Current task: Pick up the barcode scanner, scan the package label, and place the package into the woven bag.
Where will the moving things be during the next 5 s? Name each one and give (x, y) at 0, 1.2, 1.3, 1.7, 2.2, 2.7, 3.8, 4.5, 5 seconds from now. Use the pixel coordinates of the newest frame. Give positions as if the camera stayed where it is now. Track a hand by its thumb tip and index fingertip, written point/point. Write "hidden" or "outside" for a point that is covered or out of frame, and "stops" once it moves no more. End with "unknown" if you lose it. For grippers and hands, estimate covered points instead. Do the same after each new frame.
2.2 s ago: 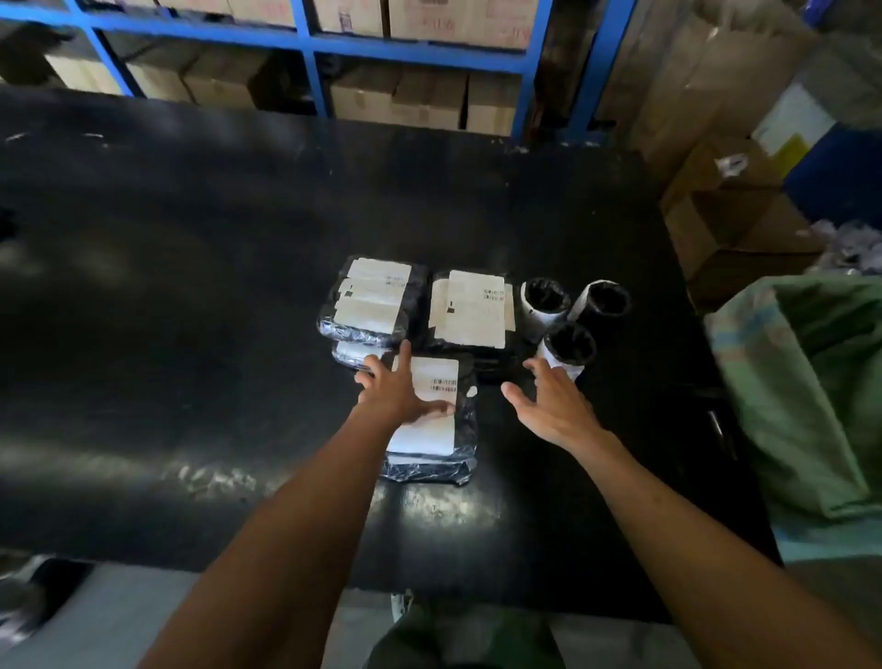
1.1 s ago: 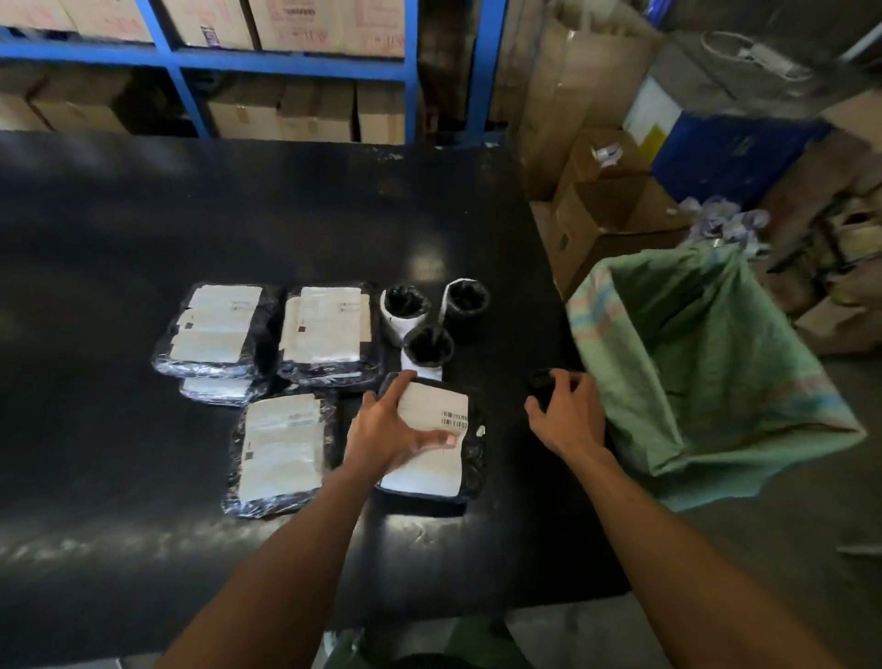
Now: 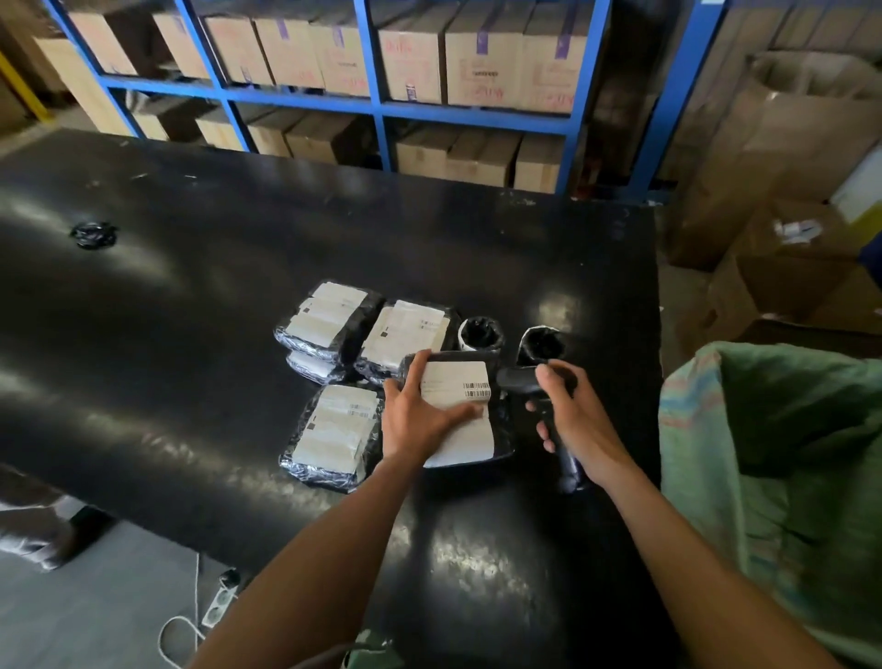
black handheld barcode scanner: (549, 411) (484, 423) (468, 440) (440, 473) stops
black wrapped package with white label: (456, 410) (365, 404) (340, 406) (310, 416) (452, 390) (740, 431) (687, 485) (709, 466) (711, 472)
left hand: (481, 405)/(429, 349) (390, 393)/(331, 351) (364, 393)/(303, 354) (335, 403)/(276, 364) (475, 384)/(426, 327) (747, 384)/(717, 333) (735, 399)/(732, 337) (733, 399)/(735, 337) (714, 386)/(684, 357)
right hand: (538, 366)/(541, 365) (461, 409)/(482, 379) (443, 426)/(467, 398) (422, 454)/(455, 438) (523, 373)/(547, 369) (801, 405)/(795, 410) (706, 454)/(711, 458) (668, 468)/(688, 445) (726, 461)/(737, 441)

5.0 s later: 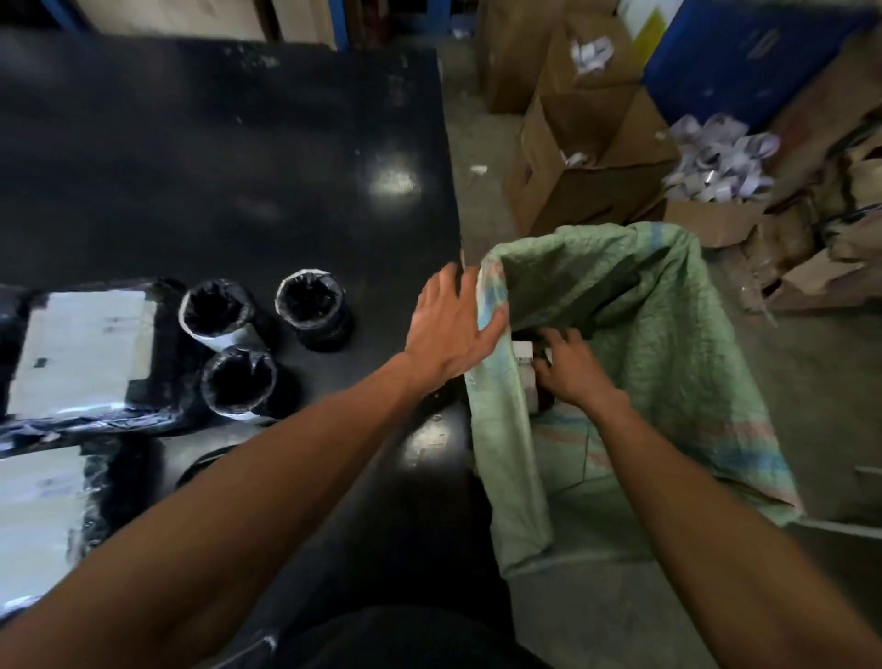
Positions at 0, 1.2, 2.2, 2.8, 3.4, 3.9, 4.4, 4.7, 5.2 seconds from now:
black handheld barcode scanner: (204, 472) (204, 472) (121, 549) (60, 551) (162, 519) (197, 517) stops
black wrapped package with white label: (41, 524) (41, 524) (8, 558) outside outside outside (90, 516) (410, 442) (617, 384)
left hand: (503, 310)/(472, 275) (25, 528)/outside (20, 582)/outside outside outside outside (141, 521)/(101, 374) (426, 445)/(365, 306) (577, 328)/(518, 279)
right hand: (536, 364)/(545, 336) (121, 514)/(156, 451) (25, 536)/(82, 516) outside/(12, 512) (95, 529)/(128, 485) (137, 522)/(203, 475) (190, 407)/(239, 347) (464, 355)/(478, 308) (651, 347)/(661, 327)

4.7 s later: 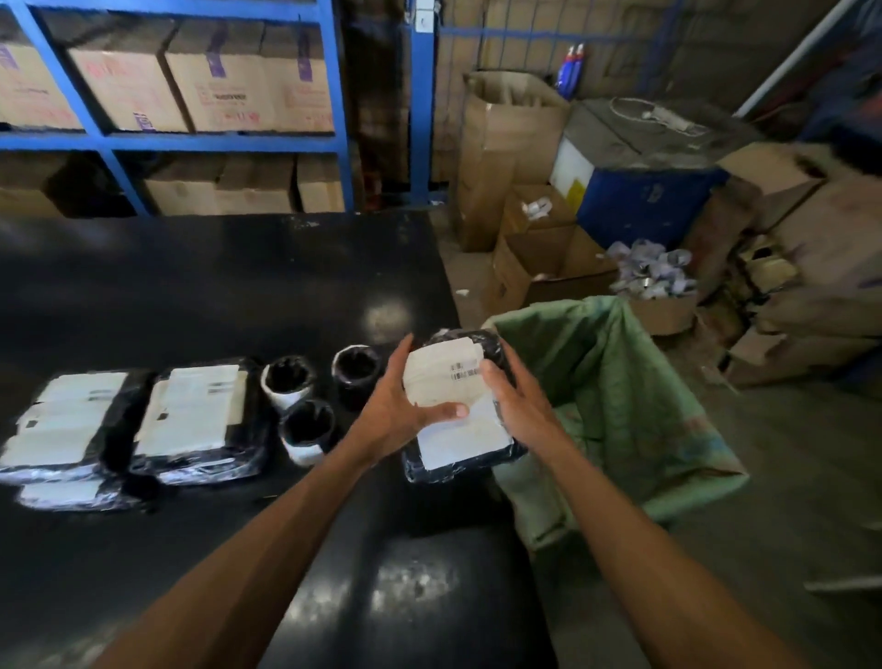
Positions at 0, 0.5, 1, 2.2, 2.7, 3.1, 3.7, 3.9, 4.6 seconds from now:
black handheld barcode scanner: (267, 545) (267, 545) (267, 545) (267, 545) (267, 545) (267, 545) (267, 545) (270, 548) (298, 464)
black wrapped package with white label: (458, 406) (594, 401) (540, 477) (546, 491) (558, 492) stops
left hand: (466, 415)/(415, 341) (553, 355)/(509, 332) (536, 376)/(493, 329) (537, 386)/(495, 338) (474, 369)/(449, 341) (325, 397)/(302, 373) (201, 428)/(157, 411) (203, 423)/(157, 398) (207, 423)/(189, 369)
right hand: (483, 361)/(487, 337) (612, 375)/(619, 365) (551, 455)/(554, 445) (533, 482)/(534, 458) (535, 375)/(544, 364) (431, 355)/(442, 344) (249, 504)/(287, 471) (220, 528)/(283, 491) (263, 456)/(266, 444)

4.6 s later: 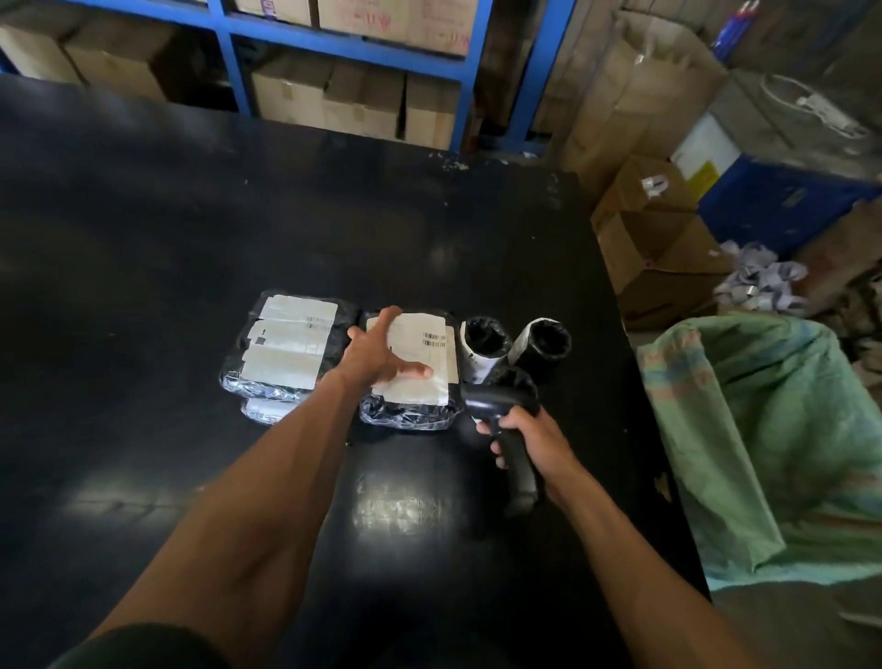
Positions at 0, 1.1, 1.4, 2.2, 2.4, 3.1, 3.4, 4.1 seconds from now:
black handheld barcode scanner: (510, 435) (524, 426) (510, 434) (465, 504) (467, 490) stops
black wrapped package with white label: (412, 360) (424, 412) (410, 416) (386, 434) (466, 424) (815, 404) (786, 414) (662, 413)
left hand: (433, 378)/(402, 316) (450, 437)/(413, 354) (432, 440)/(399, 360) (412, 448)/(351, 379) (479, 445)/(426, 375) (804, 393)/(758, 341) (775, 392)/(739, 339) (717, 374)/(702, 316)
right hand: (501, 426)/(494, 412) (513, 401)/(524, 387) (495, 429)/(517, 394) (471, 477)/(496, 440) (547, 414)/(556, 398) (834, 387)/(847, 368) (828, 395)/(837, 384) (680, 393)/(685, 388)

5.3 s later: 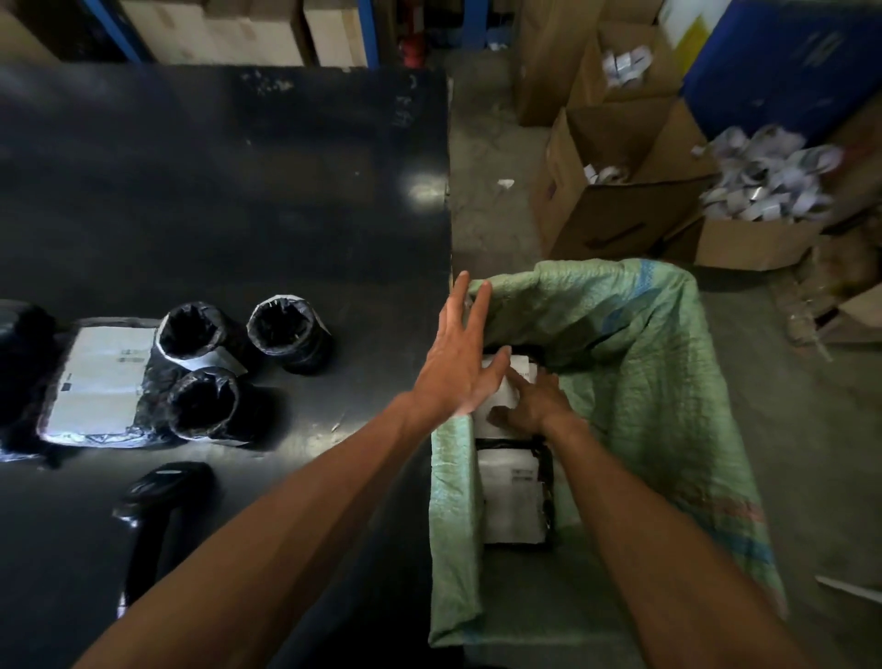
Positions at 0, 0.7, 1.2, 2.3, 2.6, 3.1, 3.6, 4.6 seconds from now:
black handheld barcode scanner: (154, 521) (154, 521) (154, 521) (158, 505) (151, 509) (55, 502) (11, 526) (99, 519)
black wrapped package with white label: (108, 383) (108, 383) (108, 383) (108, 383) (101, 401) (29, 465) outside outside
left hand: (510, 349)/(484, 283) (328, 378)/(318, 345) (50, 388)/(44, 374) (118, 409)/(82, 314) (107, 418)/(69, 337) (51, 475)/outside (21, 500)/outside outside
right hand: (489, 410)/(510, 366) (415, 370)/(440, 345) (90, 452)/(135, 416) (121, 512)/(176, 448) (111, 516)/(132, 488) outside/(52, 435) outside (47, 510)/(118, 456)

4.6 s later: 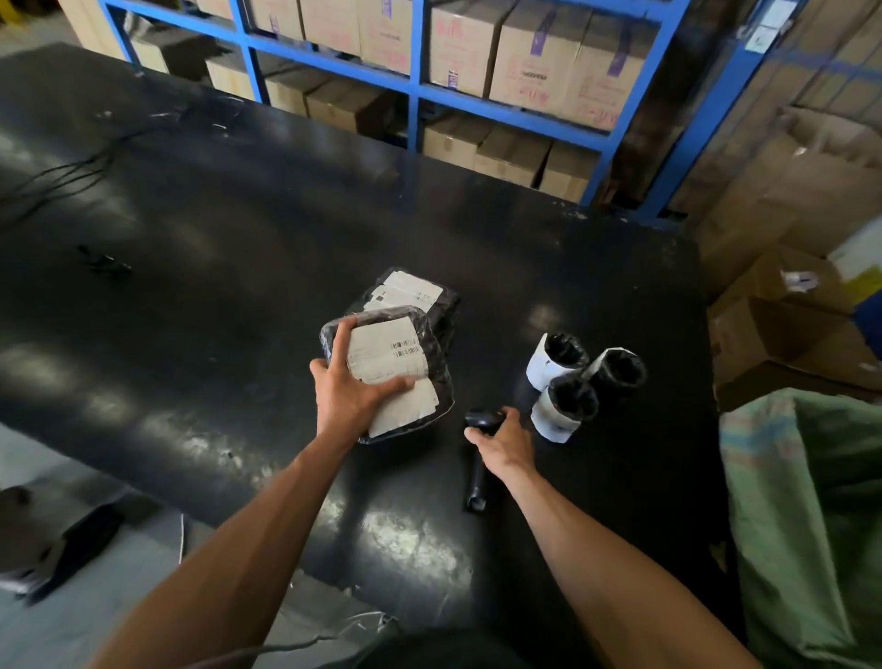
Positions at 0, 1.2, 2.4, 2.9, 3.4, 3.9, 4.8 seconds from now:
black wrapped package with white label: (390, 374) (868, 489) (759, 594) (765, 597) (755, 591) (775, 598) hidden
left hand: (416, 380)/(368, 321) outside/(825, 395) (826, 476)/(801, 430) (820, 479)/(798, 432) (819, 484)/(796, 433) (830, 476)/(798, 426) (540, 360)/(519, 333)
right hand: (467, 428)/(500, 413) outside/(881, 447) (768, 564)/(799, 567) (728, 614)/(737, 542) (712, 601)/(727, 534) (801, 569)/(804, 546) (659, 372)/(666, 365)

